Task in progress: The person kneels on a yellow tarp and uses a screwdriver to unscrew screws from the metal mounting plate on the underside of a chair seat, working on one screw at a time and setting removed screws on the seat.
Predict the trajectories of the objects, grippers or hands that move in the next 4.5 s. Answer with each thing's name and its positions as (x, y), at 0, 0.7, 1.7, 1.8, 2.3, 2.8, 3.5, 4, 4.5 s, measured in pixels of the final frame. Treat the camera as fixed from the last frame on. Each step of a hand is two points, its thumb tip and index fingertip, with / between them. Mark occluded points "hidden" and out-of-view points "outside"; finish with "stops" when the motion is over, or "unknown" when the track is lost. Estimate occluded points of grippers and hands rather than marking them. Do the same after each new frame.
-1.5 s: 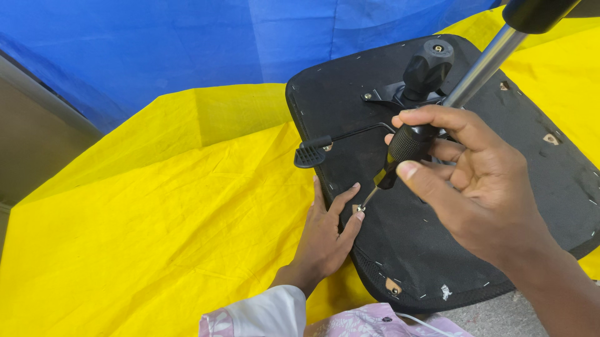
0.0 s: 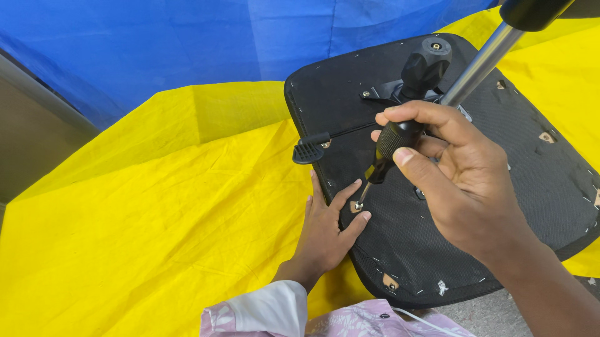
right hand: (400, 156)/(391, 115) (382, 174)/(388, 137) (386, 163)/(395, 134) (388, 163)/(392, 131) (392, 163)/(402, 137) (399, 158)/(384, 123) (399, 162)/(392, 122) (386, 160)/(398, 129) (371, 172)/(383, 137)

